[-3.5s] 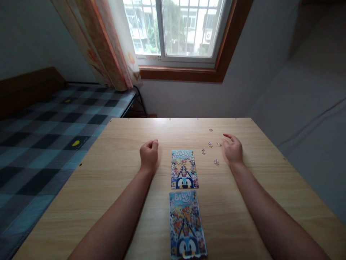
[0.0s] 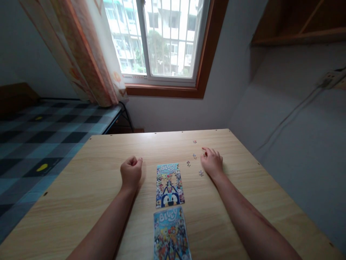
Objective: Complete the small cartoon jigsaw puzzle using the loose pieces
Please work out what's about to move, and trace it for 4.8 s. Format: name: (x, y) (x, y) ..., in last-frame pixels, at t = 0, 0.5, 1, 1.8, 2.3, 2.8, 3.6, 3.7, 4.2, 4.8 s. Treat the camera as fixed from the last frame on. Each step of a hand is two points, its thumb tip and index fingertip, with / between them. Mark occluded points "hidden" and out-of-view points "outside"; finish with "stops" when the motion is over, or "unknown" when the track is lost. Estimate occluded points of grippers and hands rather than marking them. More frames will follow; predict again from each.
small jigsaw piece: (203, 155) (202, 155) (184, 164) (179, 172) (177, 176) (172, 176) (171, 177) (171, 177) hidden hidden
left hand: (142, 159)/(132, 169) (142, 159)/(133, 169) (143, 159)/(134, 169) (143, 159)/(135, 169) (168, 173)/(168, 171) (171, 178)/(172, 179) (171, 178)/(172, 178) (171, 178)/(172, 178) (172, 177)/(175, 175) (167, 168)/(171, 167)
right hand: (203, 155)/(202, 149) (203, 155)/(200, 147) (186, 162)/(182, 161) (181, 173)/(179, 171) (179, 177)/(178, 179) (176, 178)/(175, 180) (175, 178)/(173, 179) (176, 176)/(175, 176) (192, 158)/(190, 159) (192, 158)/(191, 159)

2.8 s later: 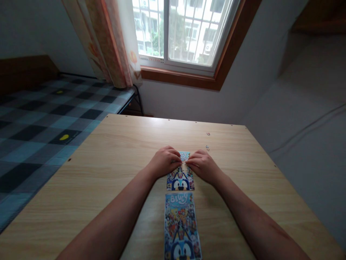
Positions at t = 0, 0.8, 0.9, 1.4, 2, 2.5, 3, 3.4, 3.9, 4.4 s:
left hand: (181, 164)/(182, 165) (182, 163)/(183, 164) (182, 163)/(183, 164) (183, 162)/(185, 162) (180, 153)/(182, 153) (158, 137)/(162, 149) (159, 142)/(161, 151) (158, 141)/(161, 150) (159, 137)/(162, 149) (162, 138)/(165, 150)
right hand: (187, 165)/(185, 166) (186, 164)/(184, 165) (187, 163)/(185, 163) (206, 147)/(203, 148) (206, 147)/(204, 149) (213, 144)/(209, 146) (228, 140)/(224, 139) (213, 148)/(207, 143) (210, 148)/(210, 147) (210, 152)/(212, 152)

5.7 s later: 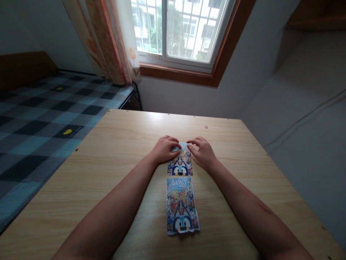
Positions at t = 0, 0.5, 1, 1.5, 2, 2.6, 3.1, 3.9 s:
small jigsaw piece: (210, 154) (210, 154) (210, 154) (210, 154) (210, 154) (210, 154) (210, 154) (212, 166)
left hand: (179, 152)/(182, 150) (183, 150)/(182, 136) (183, 153)/(181, 139) (184, 152)/(182, 139) (185, 152)/(182, 139) (181, 145)/(181, 138) (178, 140)/(180, 137) (174, 136)/(177, 136)
right hand: (188, 146)/(186, 144) (217, 134)/(216, 127) (216, 136)/(215, 130) (213, 136)/(212, 130) (207, 130)/(210, 123) (205, 127)/(206, 124) (208, 137)/(207, 129) (216, 169)/(208, 166)

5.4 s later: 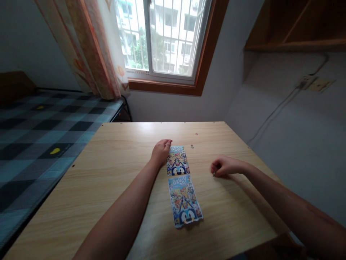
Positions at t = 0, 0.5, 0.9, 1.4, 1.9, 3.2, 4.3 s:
small jigsaw piece: (214, 174) (190, 162) (181, 161) (183, 160) (182, 160) (180, 159) hidden
left hand: (170, 141)/(173, 142) (172, 145)/(173, 143) (172, 146)/(174, 144) (172, 148)/(175, 147) (177, 155)/(178, 151) (177, 156)/(178, 153) (168, 141)/(170, 138)
right hand: (217, 177)/(213, 176) (193, 165)/(189, 162) (184, 163)/(181, 162) (184, 163)/(182, 161) (184, 163)/(183, 162) (181, 160)/(180, 162) (196, 150)/(195, 140)

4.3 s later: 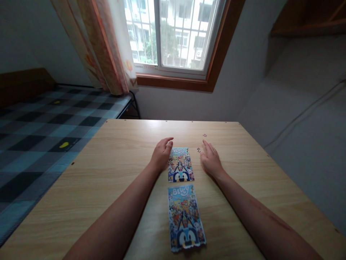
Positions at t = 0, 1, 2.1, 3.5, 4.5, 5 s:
small jigsaw piece: (204, 135) (204, 135) (204, 135) (201, 134) (176, 160) (176, 162)
left hand: (172, 142)/(174, 139) (149, 134)/(162, 141) (152, 136)/(161, 144) (155, 134)/(162, 145) (160, 137)/(163, 146) (160, 137)/(163, 147)
right hand: (203, 153)/(203, 141) (201, 154)/(201, 144) (205, 142)/(210, 136) (202, 134)/(199, 132) (178, 162)/(171, 155) (178, 163)/(176, 165)

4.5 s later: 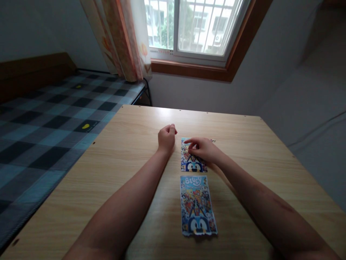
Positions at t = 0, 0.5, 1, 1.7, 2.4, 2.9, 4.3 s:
small jigsaw piece: (213, 140) (213, 140) (213, 140) (213, 140) (212, 140) (198, 146) (189, 149)
right hand: (190, 151)/(183, 144) (190, 152)/(187, 154) (188, 154)/(188, 156) (217, 138)/(214, 136) (215, 141)/(214, 142) (199, 149)/(197, 146) (188, 150)/(190, 148)

